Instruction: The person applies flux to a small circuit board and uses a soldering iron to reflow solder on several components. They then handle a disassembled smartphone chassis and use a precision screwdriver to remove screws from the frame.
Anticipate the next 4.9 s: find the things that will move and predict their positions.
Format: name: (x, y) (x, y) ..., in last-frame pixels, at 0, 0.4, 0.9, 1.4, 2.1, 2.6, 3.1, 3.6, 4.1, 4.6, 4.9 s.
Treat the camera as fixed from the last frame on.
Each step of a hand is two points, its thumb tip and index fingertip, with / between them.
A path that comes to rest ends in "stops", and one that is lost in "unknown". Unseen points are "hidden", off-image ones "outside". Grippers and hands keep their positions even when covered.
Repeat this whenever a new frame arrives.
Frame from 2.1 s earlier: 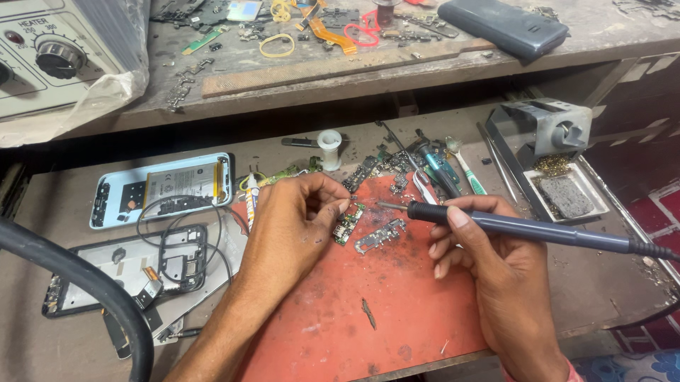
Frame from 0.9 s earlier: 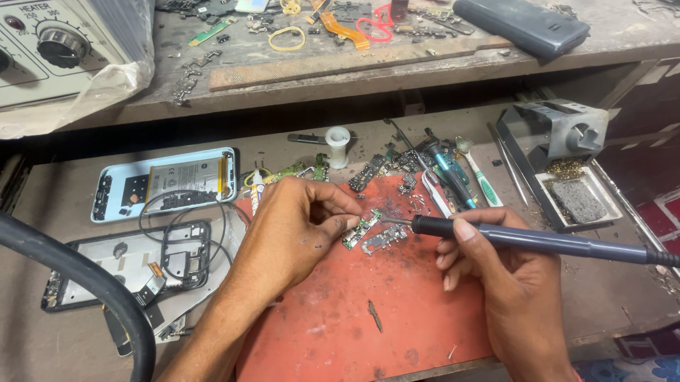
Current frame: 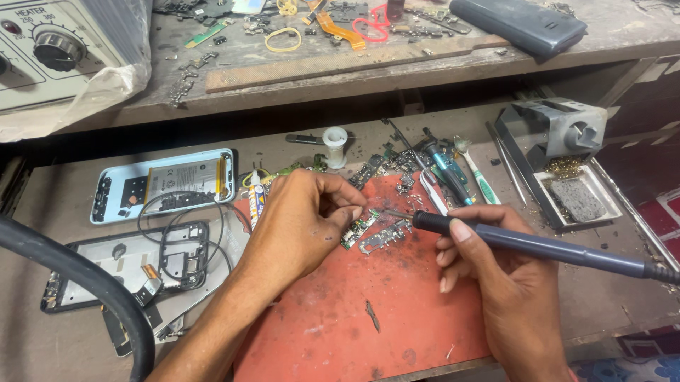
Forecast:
left hand: (353, 210)/(359, 206) (358, 211)/(367, 204) (355, 218)/(364, 207) (354, 217)/(363, 208) (359, 218)/(368, 205) (351, 217)/(360, 204) (358, 218)/(365, 204) (356, 209)/(368, 196) (353, 204)/(366, 190) (358, 205)/(362, 187) (358, 209)/(361, 193)

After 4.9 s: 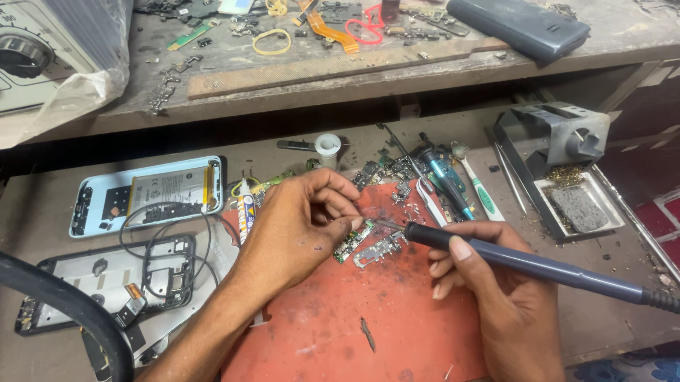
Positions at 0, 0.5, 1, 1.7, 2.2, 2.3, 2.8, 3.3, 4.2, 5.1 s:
blue-grey soldering iron: (518, 261) (516, 263) (512, 263) (508, 259) (510, 256) (509, 256) (507, 255) stops

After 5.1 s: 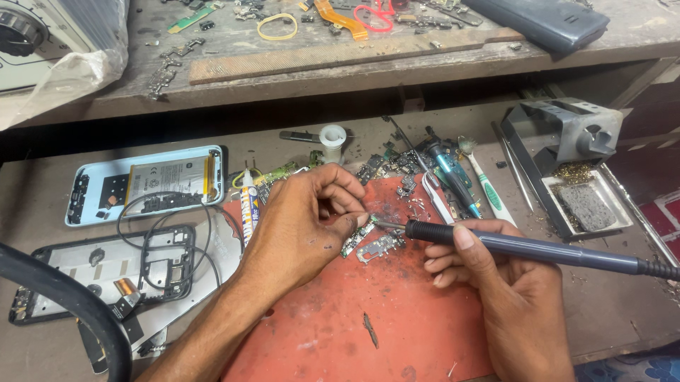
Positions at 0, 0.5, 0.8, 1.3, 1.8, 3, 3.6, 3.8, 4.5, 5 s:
left hand: (356, 216)/(360, 201) (351, 216)/(359, 201) (352, 216)/(360, 200) (355, 217)/(359, 202) (356, 218)/(358, 202) (360, 217)/(359, 203) (357, 216)/(357, 204) (357, 216)/(356, 204) (337, 200)/(343, 189) (339, 250)/(335, 232)

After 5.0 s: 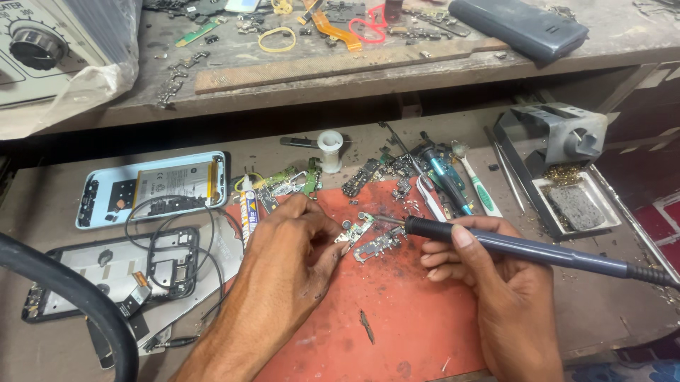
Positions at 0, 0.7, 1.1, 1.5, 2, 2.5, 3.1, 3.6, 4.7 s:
small green circuit board: (354, 231) (352, 233) (338, 235) (341, 235) (343, 227) (343, 225) (347, 225) (352, 234) (353, 238)
left hand: (337, 247)/(333, 231) (332, 251)/(337, 237) (312, 265)/(321, 243) (305, 270)/(323, 240) (305, 266)/(325, 226) (305, 265)/(325, 222) (328, 240)/(335, 225) (328, 232)/(337, 221) (337, 255)/(337, 226)
right hand: (460, 234)/(449, 229) (471, 230)/(457, 223) (469, 232)/(456, 222) (468, 233)/(457, 224) (464, 232)/(453, 225) (465, 233)/(454, 226) (482, 227)/(461, 232) (478, 230)/(458, 227) (477, 233)/(455, 226)

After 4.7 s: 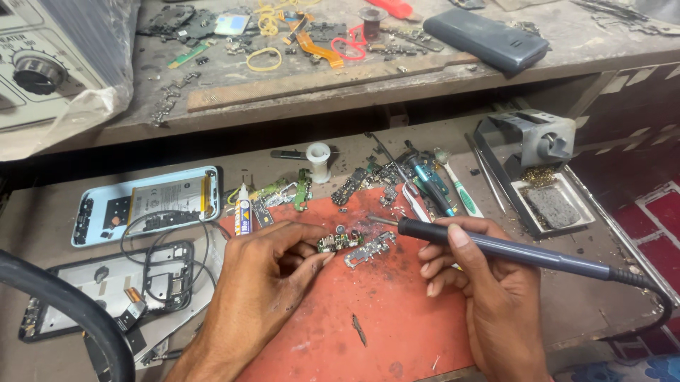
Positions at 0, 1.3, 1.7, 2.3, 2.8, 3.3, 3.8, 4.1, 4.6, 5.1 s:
blue-grey soldering iron: (499, 248) (504, 272) (513, 259) (542, 261) (545, 260) (543, 264) (538, 265) stops
small green circuit board: (341, 242) (347, 265) (346, 265) (347, 262) (347, 262) (346, 262) (298, 226) (300, 231) (303, 231) (309, 233)
left hand: (326, 259)/(326, 231) (331, 283)/(331, 251) (333, 284)/(330, 259) (334, 280)/(330, 256) (334, 278)/(325, 262) (332, 277)/(325, 259) (284, 251)/(275, 217) (286, 252)/(280, 220) (286, 251)/(277, 226) (295, 257)/(280, 228)
right hand: (457, 232)/(437, 227) (465, 258)/(443, 245) (477, 247)/(456, 232) (548, 240)/(514, 270) (555, 237)/(517, 271) (549, 239)/(514, 269) (540, 242)/(514, 261) (540, 240)/(512, 262) (541, 240)/(507, 268) (542, 239)/(503, 271)

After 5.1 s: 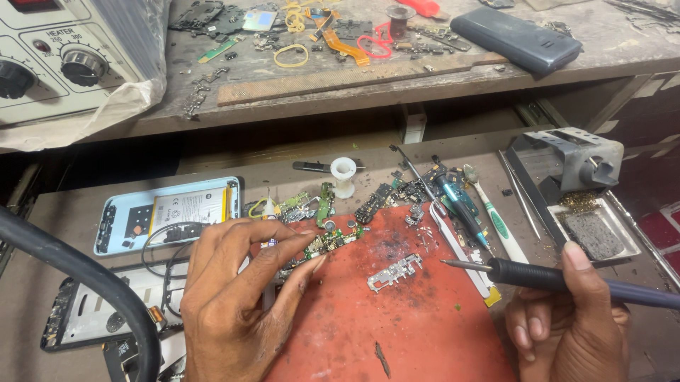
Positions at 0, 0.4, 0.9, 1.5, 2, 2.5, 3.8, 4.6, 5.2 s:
small green circuit board: (334, 241) (337, 244) (343, 246) (344, 241) (348, 246) (311, 227) (334, 249) (331, 240) (330, 241)
left hand: (318, 266)/(303, 235) (315, 265)/(308, 237) (318, 275)/(308, 241) (307, 271)/(328, 266) (309, 275)/(333, 276) (293, 253)/(281, 223) (335, 278)/(310, 252) (315, 264)/(309, 225) (269, 234)/(268, 221)

